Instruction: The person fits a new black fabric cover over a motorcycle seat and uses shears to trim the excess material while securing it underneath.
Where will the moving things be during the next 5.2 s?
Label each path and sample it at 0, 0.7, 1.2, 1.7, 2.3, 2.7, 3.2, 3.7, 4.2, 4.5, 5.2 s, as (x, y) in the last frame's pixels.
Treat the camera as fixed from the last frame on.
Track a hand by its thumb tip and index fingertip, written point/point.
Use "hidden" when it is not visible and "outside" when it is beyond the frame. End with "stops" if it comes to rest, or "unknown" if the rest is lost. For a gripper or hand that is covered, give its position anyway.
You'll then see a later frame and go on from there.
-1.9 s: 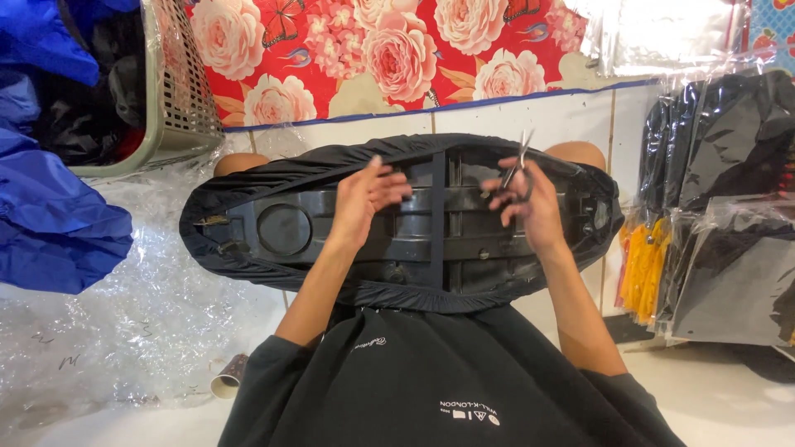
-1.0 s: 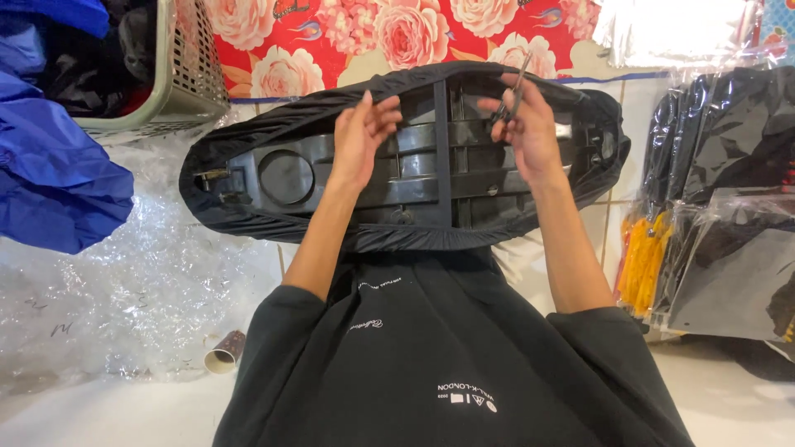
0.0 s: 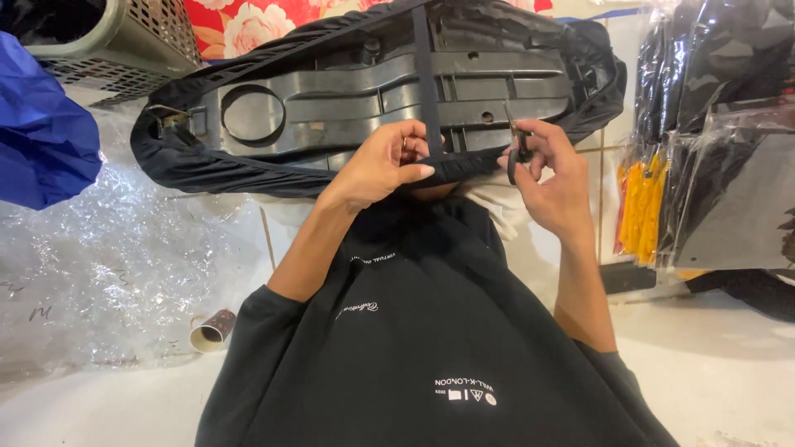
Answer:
black-handled scissors: (515, 142) (448, 134) (469, 142) (464, 149) (452, 143) (451, 142) (467, 137) (476, 180) (456, 184) (477, 171) (456, 180)
black motorcycle seat: (383, 104) (379, 105) (376, 107) (386, 111) (383, 106) (378, 105) (374, 100) (365, 100) (370, 100) stops
black fabric seat cover: (397, 104) (394, 105) (393, 106) (399, 111) (395, 105) (392, 105) (389, 99) (382, 98) (385, 99) stops
left hand: (431, 173)/(430, 145) (433, 167)/(439, 137) (432, 165)/(441, 137) (432, 166)/(439, 158) (434, 161)/(420, 159) (426, 160)/(429, 154) (420, 163)/(420, 134) (424, 151)/(406, 120) (428, 153)/(410, 122) (426, 154)/(412, 121) (424, 160)/(414, 121)
right hand: (501, 159)/(517, 126) (453, 153)/(455, 122) (467, 159)/(472, 131) (457, 167)/(468, 147) (450, 164)/(453, 139) (447, 164)/(450, 140) (457, 155)/(467, 131) (466, 205)/(483, 179) (454, 203)/(469, 178) (471, 193)/(483, 170) (450, 198)/(469, 180)

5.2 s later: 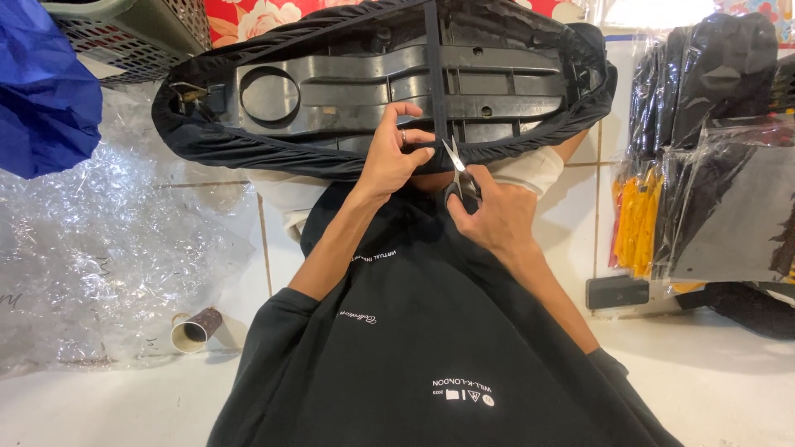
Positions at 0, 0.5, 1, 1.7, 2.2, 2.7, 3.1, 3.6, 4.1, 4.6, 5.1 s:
black-handled scissors: (460, 174) (455, 173) (460, 175) (457, 174) hidden hidden hidden (509, 3) (509, 14) (509, 26) (509, 26)
black motorcycle seat: (385, 91) (386, 91) (388, 91) (391, 95) (375, 108) (383, 77) (362, 78) (341, 66) (359, 89) (397, 98) (401, 98)
black fabric seat cover: (400, 91) (400, 91) (400, 91) (403, 95) (385, 109) (395, 77) (369, 75) (341, 66) (359, 89) (397, 98) (401, 98)
left hand: (430, 153)/(422, 115) (432, 151)/(422, 116) (430, 152)/(421, 117) (430, 154)/(419, 118) (432, 157)/(418, 132) (403, 162)/(411, 141) (302, 138)/(316, 123) (125, 109)/(92, 114) (175, 111)/(133, 92) (213, 126)/(175, 111) (213, 124)/(173, 111)

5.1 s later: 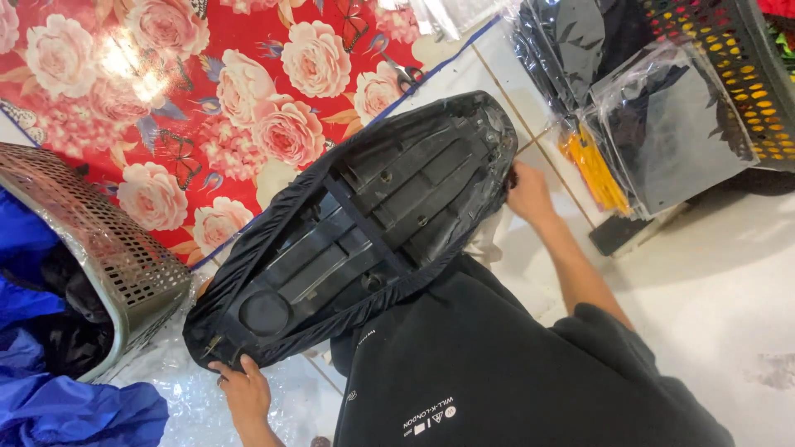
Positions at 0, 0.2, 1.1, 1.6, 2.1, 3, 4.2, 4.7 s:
black motorcycle seat: (358, 233) (359, 226) (356, 243) (372, 229) (349, 215) (363, 232) (349, 241) (381, 202)
black fabric seat cover: (358, 233) (359, 226) (350, 245) (324, 267) (289, 266) (316, 288) (264, 318) (219, 351)
left hand: (243, 357)/(212, 365) (242, 353)/(213, 359) (202, 365)/(211, 345) (178, 358)/(202, 347) (185, 361)/(203, 347) (191, 358)/(204, 349) (164, 395)/(158, 390) (164, 436)/(154, 441)
right hand: (510, 180)/(509, 176) (508, 184)/(500, 178) (476, 100)/(476, 109) (490, 220)/(476, 211) (417, 169)/(415, 156) (510, 146)/(521, 129) (500, 87)/(521, 107) (499, 79)/(521, 101)

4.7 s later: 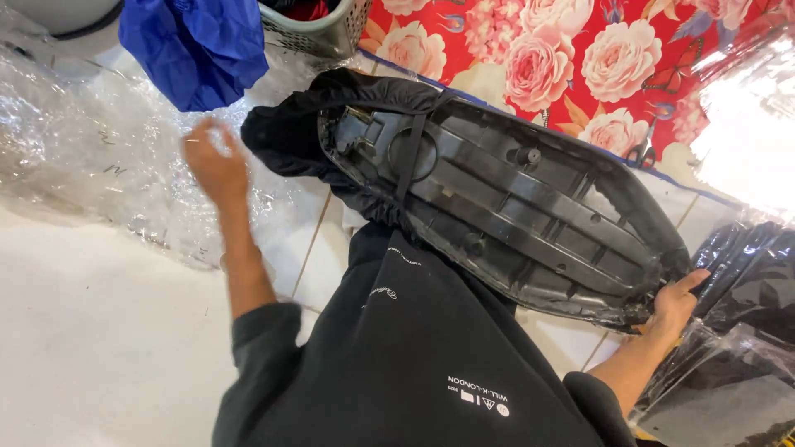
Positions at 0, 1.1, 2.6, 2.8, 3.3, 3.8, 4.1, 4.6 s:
black motorcycle seat: (503, 209) (508, 220) (478, 210) (477, 216) (497, 220) (492, 222) (503, 259) (552, 222)
black fabric seat cover: (335, 143) (311, 144) (297, 134) (341, 136) (429, 161) stops
left hand: (234, 135)/(225, 127) (357, 103)/(356, 93) (260, 133)/(251, 116) (309, 119)/(302, 116) (381, 79)/(362, 66) (337, 67)/(323, 77) (203, 122)/(269, 161) (330, 190)/(343, 199)
right hand: (709, 274)/(675, 294) (707, 286)/(657, 303) (690, 289)/(663, 294) (695, 314)/(665, 317) (709, 294)/(671, 310) (707, 300)/(671, 298) outside/(780, 311) outside

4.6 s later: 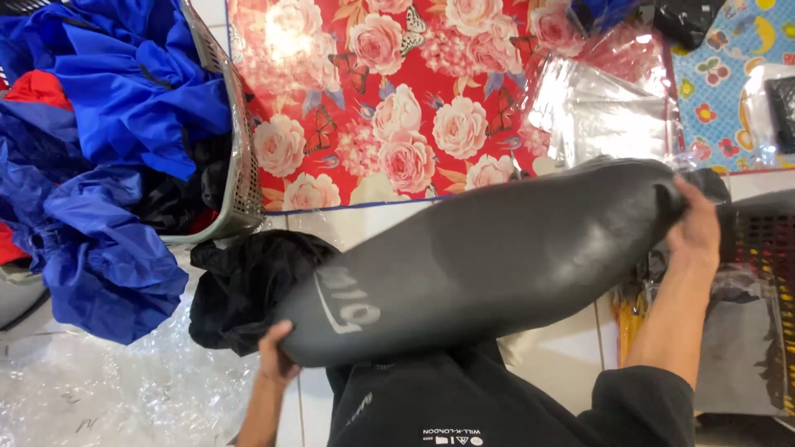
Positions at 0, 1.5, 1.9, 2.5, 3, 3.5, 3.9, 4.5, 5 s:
black motorcycle seat: (478, 261) (461, 96) (423, 82) (399, 131) stops
black fabric seat cover: (255, 288) (255, 288) (255, 288) (255, 288) (95, 428) (86, 415) (369, 238) (427, 220) (420, 216)
left hand: (283, 328)/(298, 330) (305, 177)/(303, 173) (271, 84)/(262, 96) (325, 236)/(329, 225) (192, 355)/(179, 348) (208, 327)/(200, 335) (382, 258)/(365, 254) (420, 255)/(421, 249) (427, 275)/(434, 262)
right hand: (682, 184)/(675, 180) (518, 257)/(522, 252) (511, 264)/(515, 268) (493, 241)/(499, 239) (309, 315)/(301, 308) (345, 273)/(332, 267) (541, 212)/(562, 181) (496, 239)/(496, 232) (448, 204)/(438, 212)

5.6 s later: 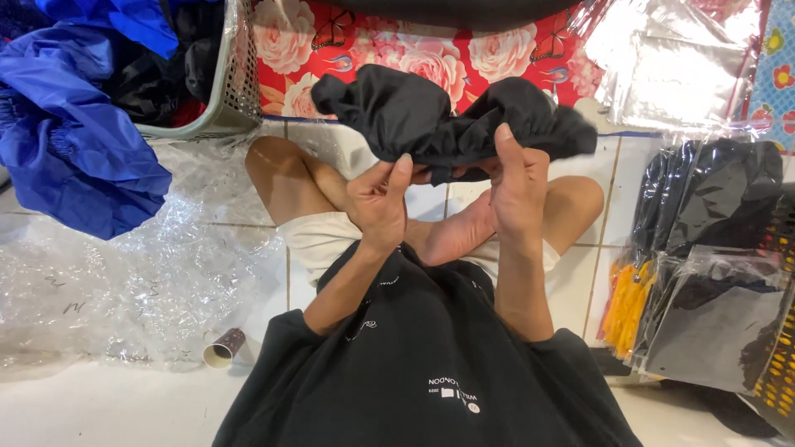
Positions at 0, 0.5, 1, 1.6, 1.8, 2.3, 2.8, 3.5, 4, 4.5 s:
black fabric seat cover: (450, 124) (434, 147) (446, 148) (458, 141) (472, 144) (441, 139) (447, 140) (460, 147) (453, 150) (438, 142)
left hand: (406, 163)/(407, 152) (401, 168)/(404, 182) (395, 181)/(403, 190) (422, 162)/(428, 146) (406, 156)/(425, 169) (379, 164)/(414, 149) (376, 160)/(411, 152) (439, 173)/(448, 179) (434, 175)/(443, 184) (421, 181)/(432, 198)
right hand: (505, 131)/(470, 150) (504, 138)/(469, 160) (536, 147)/(500, 167) (528, 139)/(493, 156) (521, 146)/(491, 149) (546, 151)/(511, 136) (550, 151)/(509, 134) (501, 133)/(486, 173) (459, 183)/(465, 176) (445, 177)/(456, 167)

